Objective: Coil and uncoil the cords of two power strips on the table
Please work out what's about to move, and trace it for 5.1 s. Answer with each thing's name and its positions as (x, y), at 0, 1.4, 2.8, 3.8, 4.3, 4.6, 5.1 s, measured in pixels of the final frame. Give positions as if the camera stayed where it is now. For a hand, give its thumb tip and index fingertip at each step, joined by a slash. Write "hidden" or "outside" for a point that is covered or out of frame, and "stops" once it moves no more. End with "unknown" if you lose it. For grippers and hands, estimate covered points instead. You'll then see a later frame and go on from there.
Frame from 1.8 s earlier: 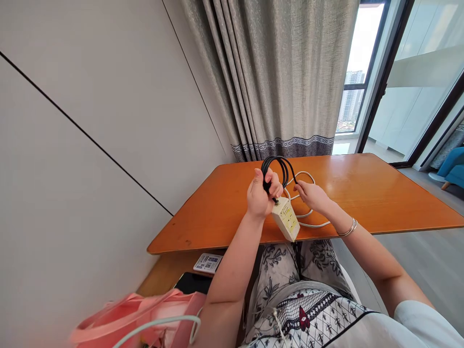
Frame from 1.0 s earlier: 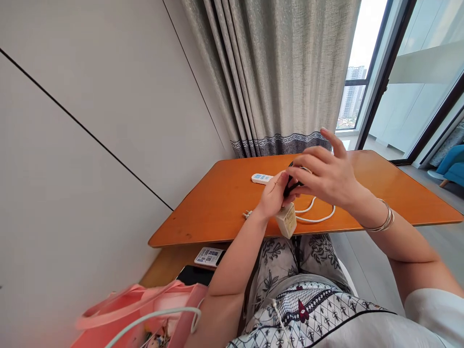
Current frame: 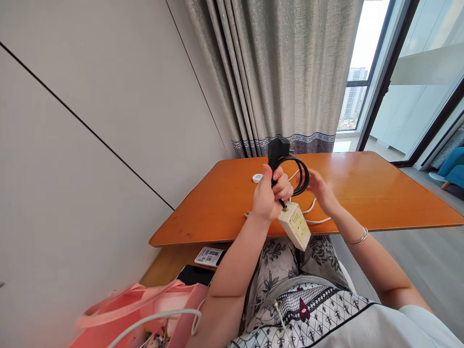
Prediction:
cream power strip with black cord: (295, 225) (302, 183) (305, 187) (325, 167) (340, 166) stops
left hand: (264, 154)/(273, 180) (278, 169)/(280, 185) (292, 175)/(294, 178) (288, 180)/(288, 180) (287, 189)/(287, 187) (289, 193)/(290, 190) (290, 195)/(291, 192)
right hand: (317, 177)/(298, 169) (305, 175)/(298, 171) (306, 178)/(305, 177) (331, 161)/(334, 161) (346, 163)/(349, 164) (345, 163)/(348, 165) (349, 164)/(356, 169)

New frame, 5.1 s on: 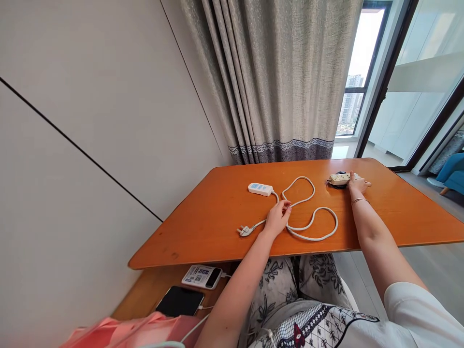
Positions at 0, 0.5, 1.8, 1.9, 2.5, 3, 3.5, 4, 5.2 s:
white power strip with blue sockets and white cord: (260, 189) (260, 189) (260, 189) (260, 189) (261, 190) (260, 207) (296, 240) (283, 239) (286, 235)
left hand: (289, 208)/(291, 204) (286, 202)/(289, 203) (272, 196)/(274, 195) (272, 195)/(273, 193) (278, 199)/(280, 199) (261, 169)/(266, 173) (268, 178)/(270, 199) (256, 181)/(262, 197) (298, 201)/(297, 206)
right hand: (350, 172)/(358, 178) (366, 178)/(362, 179) (343, 178)/(338, 184) (331, 181)/(329, 187) (301, 225)/(301, 225) (327, 189)/(321, 195) (307, 200)/(302, 202) (313, 204)/(308, 198) (320, 222)/(316, 213)

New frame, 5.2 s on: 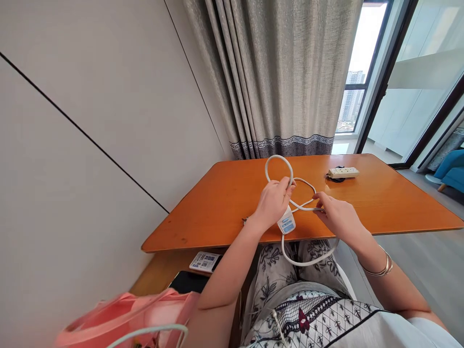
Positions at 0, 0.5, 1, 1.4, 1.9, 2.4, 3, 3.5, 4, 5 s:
white power strip with blue sockets and white cord: (286, 219) (283, 243) (284, 271) (255, 268) (273, 270) (271, 269) (277, 243) (286, 218) (278, 216) (283, 255)
left hand: (297, 187)/(296, 192) (293, 186)/(297, 200) (278, 179)/(276, 203) (269, 174)/(266, 197) (278, 180)/(273, 202) (253, 170)/(257, 193) (227, 174)/(244, 190) (289, 198)/(294, 182) unknown
right hand: (317, 209)/(313, 201) (320, 185)/(318, 182) (319, 186)/(313, 172) (317, 203)/(314, 208) (330, 183)/(322, 190) (306, 197)/(296, 203) (307, 211)/(303, 208) (293, 235)/(288, 230) (311, 255)/(293, 236) (304, 184)/(301, 182)

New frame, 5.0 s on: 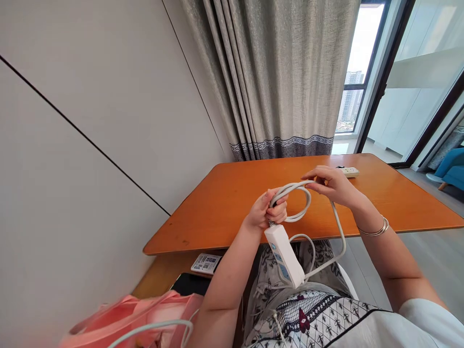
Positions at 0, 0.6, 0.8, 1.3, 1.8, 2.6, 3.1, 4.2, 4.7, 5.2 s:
white power strip with blue sockets and white cord: (284, 255) (264, 263) (268, 257) (287, 240) (287, 221) (284, 254) (283, 263) (287, 231) (290, 212) (270, 210)
left hand: (272, 189)/(275, 204) (241, 169)/(253, 189) (238, 170)/(247, 187) (240, 171)/(254, 189) (260, 181)/(266, 189) (303, 212)/(301, 222) (266, 198)/(275, 211) (248, 181)/(257, 192) (304, 189)/(297, 186) (285, 178)/(273, 183)
right hand: (304, 184)/(301, 182) (332, 176)/(327, 169) (318, 191)/(311, 182) (298, 227)/(288, 210) (304, 219)/(299, 215) (298, 217)/(299, 205) (311, 195)/(305, 193) (315, 217)/(303, 204) (295, 218)/(291, 207) (315, 210)/(310, 209)

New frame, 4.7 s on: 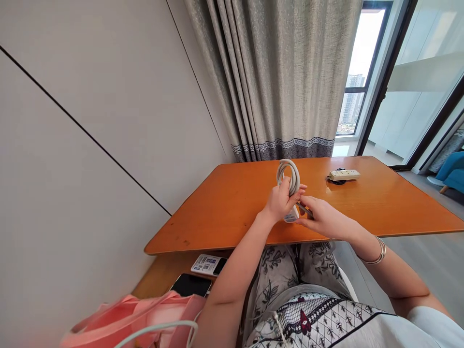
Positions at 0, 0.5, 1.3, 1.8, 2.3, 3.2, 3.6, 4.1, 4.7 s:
white power strip with blue sockets and white cord: (291, 213) (271, 210) (288, 264) (293, 235) (295, 227) (290, 218) (303, 258) (309, 245) (311, 227)
left hand: (305, 191)/(298, 187) (286, 179)/(274, 184) (267, 176)/(277, 201) (253, 171)/(266, 191) (280, 197)/(281, 198) (277, 212)/(285, 212) (253, 183)/(272, 201) (266, 184)/(278, 199) (264, 186)/(275, 196)
right hand: (296, 219)/(292, 208) (316, 211)/(311, 210) (313, 190)/(302, 190) (307, 218)/(301, 209) (308, 211)/(296, 212) (299, 236)/(283, 216) (317, 197)/(311, 186) (309, 195)/(301, 195) (298, 233)/(295, 214)

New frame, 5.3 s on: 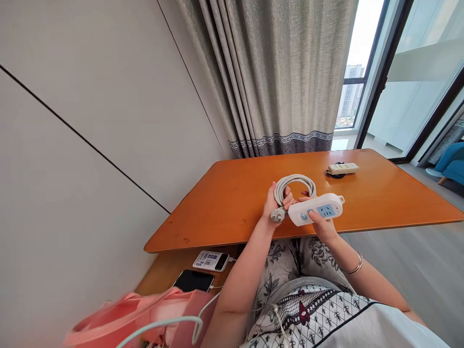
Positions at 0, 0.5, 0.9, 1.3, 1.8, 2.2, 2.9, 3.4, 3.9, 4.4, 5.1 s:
white power strip with blue sockets and white cord: (316, 210) (319, 203) (310, 211) (314, 200) (322, 194) (322, 195) (317, 200) (315, 205) (311, 204) (336, 198) (360, 196)
left hand: (276, 179)/(286, 194) (288, 182)/(292, 190) (304, 196)/(304, 201) (286, 182)/(296, 189) (307, 196)/(304, 193) (299, 191)/(298, 192) (298, 189)/(294, 192) (295, 189)/(293, 190) (285, 190)/(293, 194) (301, 197)/(299, 195) (303, 206)/(301, 202)
right hand: (308, 213)/(301, 200) (313, 203)/(313, 186) (304, 216)/(304, 193) (312, 196)/(314, 196) (323, 191)/(319, 193) (323, 191)/(319, 194) (315, 198)/(313, 194) (322, 208)/(314, 196) (318, 207)/(313, 193) (339, 196)/(338, 188) (362, 191)/(364, 194)

